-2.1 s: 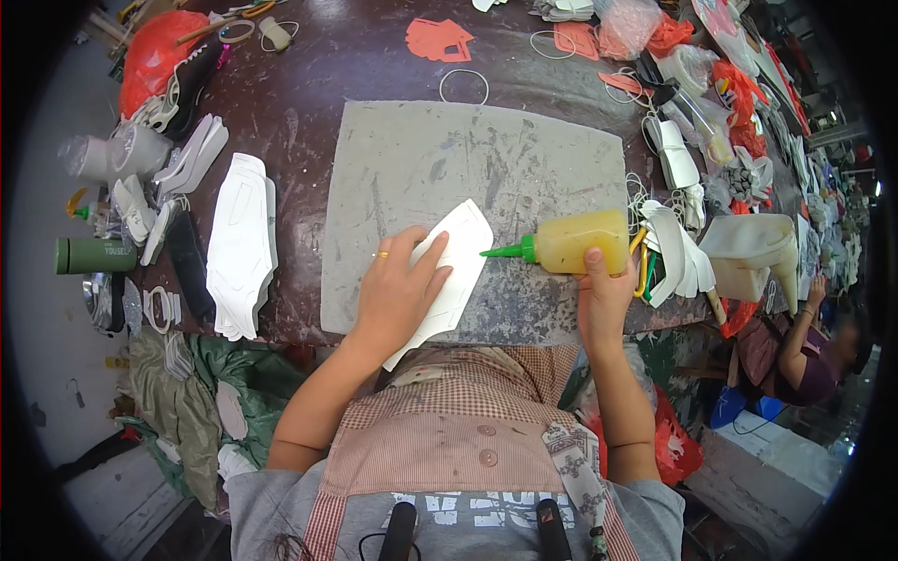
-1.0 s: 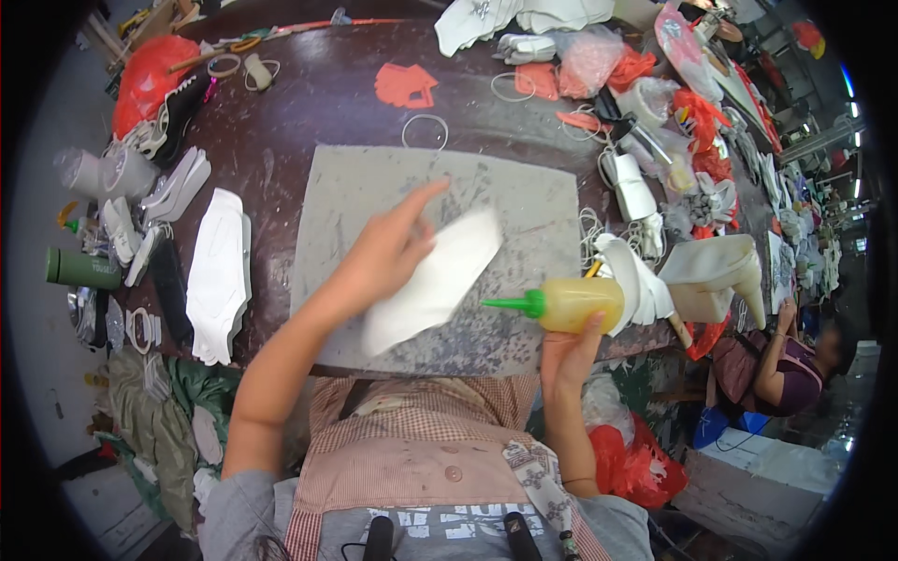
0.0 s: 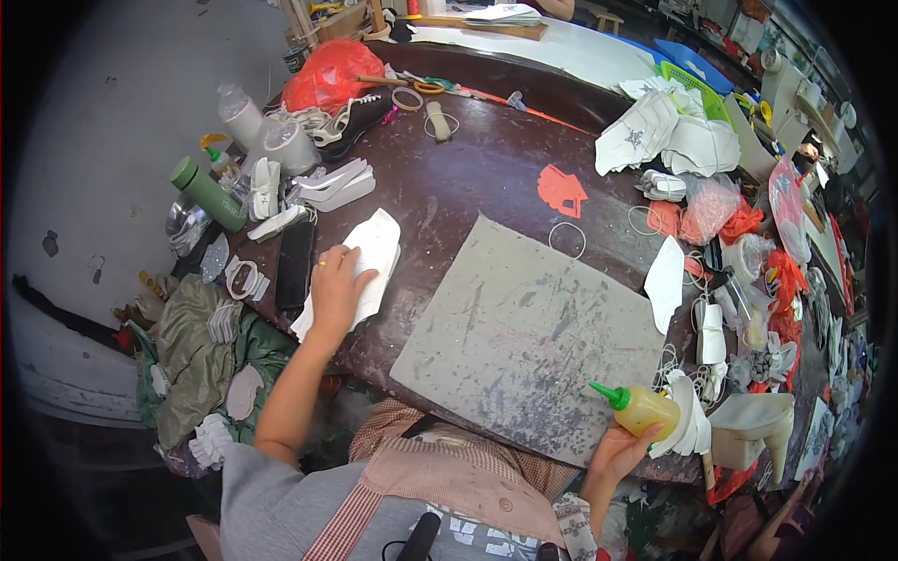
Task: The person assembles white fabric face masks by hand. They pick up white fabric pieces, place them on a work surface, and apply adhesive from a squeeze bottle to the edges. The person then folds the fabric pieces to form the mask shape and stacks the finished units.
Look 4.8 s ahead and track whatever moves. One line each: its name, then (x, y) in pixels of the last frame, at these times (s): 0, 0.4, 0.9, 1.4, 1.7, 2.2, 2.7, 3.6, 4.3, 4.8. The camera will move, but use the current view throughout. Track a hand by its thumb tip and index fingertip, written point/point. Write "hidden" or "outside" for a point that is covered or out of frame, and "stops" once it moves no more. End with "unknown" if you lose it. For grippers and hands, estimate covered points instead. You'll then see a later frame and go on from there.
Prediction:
yellow glue squeeze bottle with green nozzle: (643, 411) (637, 414) (629, 372) (616, 349) (616, 357) (617, 393) (575, 411) (653, 415) (629, 383) (633, 381)
white fabric piece: (358, 269) (466, 348) (489, 384) (488, 385) (488, 385) (492, 384) (494, 385) (622, 299) (664, 281) (664, 281)
left hand: (370, 273)/(353, 247) (458, 340)/(468, 316) (496, 386)/(522, 366) (495, 387)/(522, 368) (495, 387)/(522, 368) (497, 381)/(513, 355) (500, 383)/(515, 356) (633, 276)/(630, 233) (390, 387)/(396, 379) (378, 407)/(383, 407)
right hand: (662, 426)/(659, 400) (656, 425)/(656, 401) (648, 376)/(643, 364) (629, 351)/(631, 341) (629, 359)/(632, 350) (625, 401)/(630, 390) (592, 414)/(599, 403) (662, 431)/(656, 403) (620, 386)/(599, 364) (526, 552)/(525, 555)

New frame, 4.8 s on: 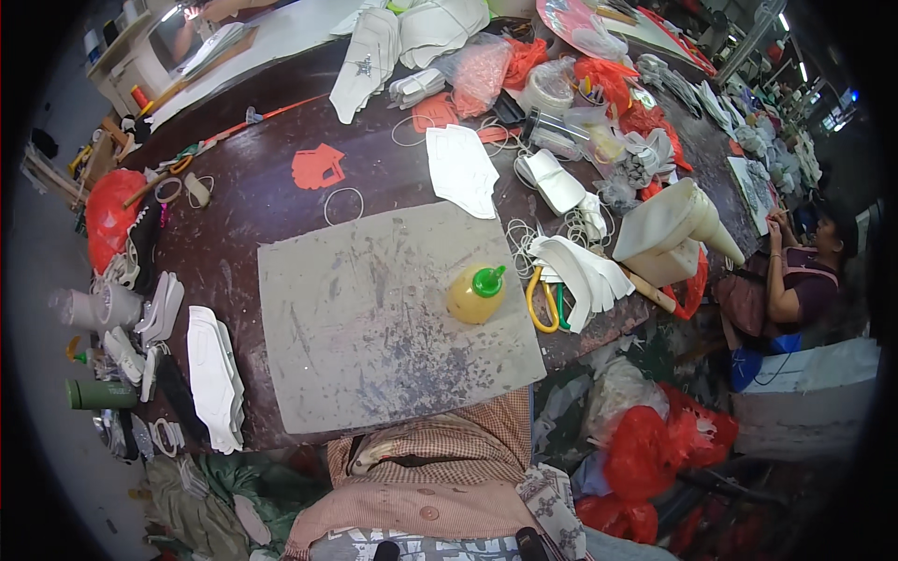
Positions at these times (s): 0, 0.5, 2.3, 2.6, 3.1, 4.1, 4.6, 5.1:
left hand: (320, 460)/(324, 456) (326, 460)/(329, 458) (329, 484)/(324, 482) (339, 488)/(338, 484) (533, 432)/(538, 400) (504, 485)/(507, 456) (492, 475)/(492, 451) (390, 487)/(390, 464)
right hand: (550, 477)/(553, 479) (544, 473)/(548, 475) (513, 457)/(503, 465) (540, 419)/(531, 436) (569, 415)/(560, 425) (572, 442)/(565, 450) (561, 441)/(556, 451) (488, 485)/(480, 459)

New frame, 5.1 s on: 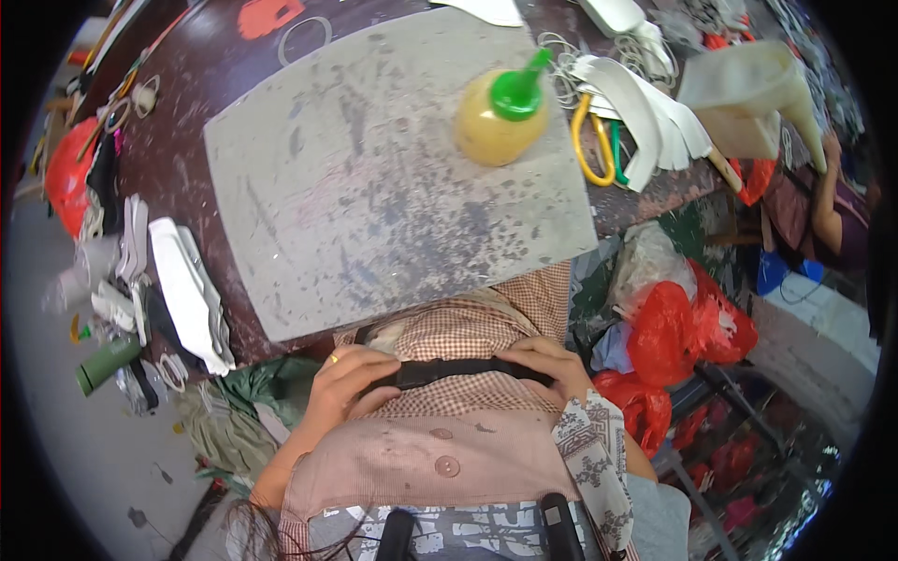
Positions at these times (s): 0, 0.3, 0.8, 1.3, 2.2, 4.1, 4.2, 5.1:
yellow glue squeeze bottle with green nozzle: (501, 118) (501, 118) (501, 118) (501, 118) (670, 137) (477, 118) (477, 118) (492, 142)
white fabric piece: (481, 10) (481, 10) (481, 10) (481, 10) outside outside stops
white fabric piece: (188, 296) (188, 296) (188, 296) (188, 296) (188, 296) (360, 282) stops
left hand: (399, 393)/(396, 365) (391, 397)/(379, 362) (389, 360)/(384, 346) (387, 350)/(381, 346) outside (368, 279)/(365, 239) stops
right hand: (515, 387)/(508, 352) (510, 370)/(501, 338) (501, 362)/(497, 333) (508, 350)/(505, 335) (704, 173)/(678, 110) (504, 100)/(501, 94) (505, 101)/(503, 95) (517, 130)/(517, 110)

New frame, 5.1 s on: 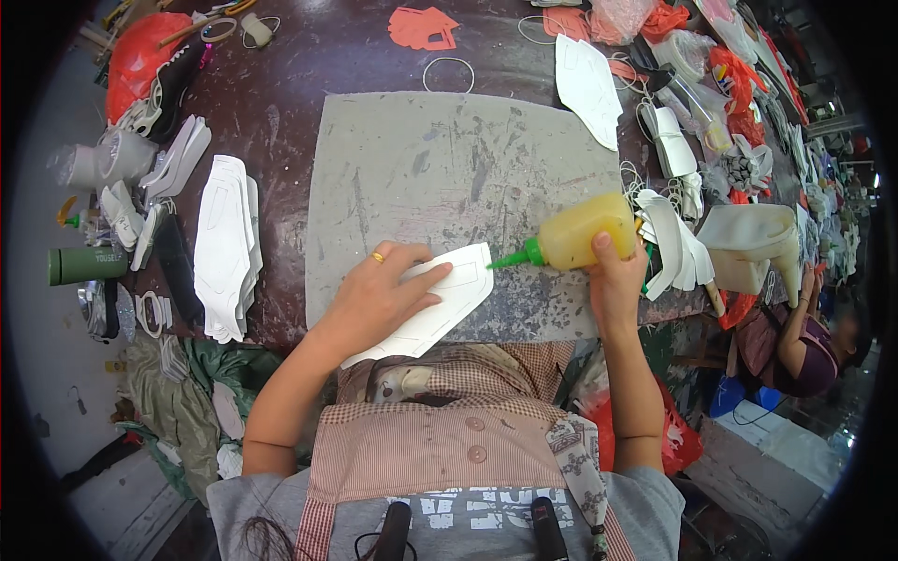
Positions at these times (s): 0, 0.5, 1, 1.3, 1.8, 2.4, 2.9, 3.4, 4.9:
yellow glue squeeze bottle with green nozzle: (581, 234) (596, 251) (578, 272) (572, 286) (600, 284) (629, 260) (628, 240) (638, 251) (567, 272)
white fabric piece: (429, 303) (450, 284) (451, 284) (451, 285) (454, 280) (583, 89) stops
white fabric piece: (224, 247) (224, 247) (224, 247) (224, 247) (224, 247) (224, 247) (225, 235) (223, 235) (429, 288)
left hand: (431, 300)/(450, 265) (446, 276)/(454, 248) (447, 276)/(456, 247) (446, 276)/(454, 248) (452, 248)/(472, 191) (555, 72)/(528, 28) (251, 219)/(212, 206) (229, 223)/(209, 217) (426, 279)/(435, 248)
right hand: (600, 232)/(596, 215) (622, 257)/(613, 237) (592, 273)/(596, 253) (578, 300)/(585, 274) (629, 298)/(619, 266) (657, 283)/(638, 244) (656, 261)/(638, 229) (659, 270)/(642, 236) (589, 273)/(590, 253)

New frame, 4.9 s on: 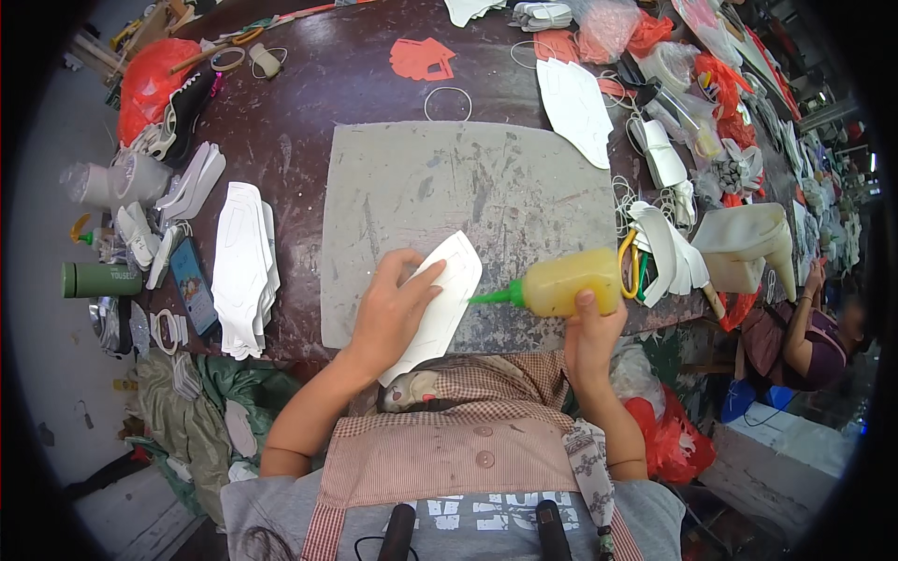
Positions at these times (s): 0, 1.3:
yellow glue squeeze bottle with green nozzle: (567, 285) (620, 276)
white fabric piece: (438, 304) (479, 215)
left hand: (435, 296)/(442, 267) (475, 177)/(457, 115)
right hand: (586, 284)/(586, 266) (644, 293)/(635, 259)

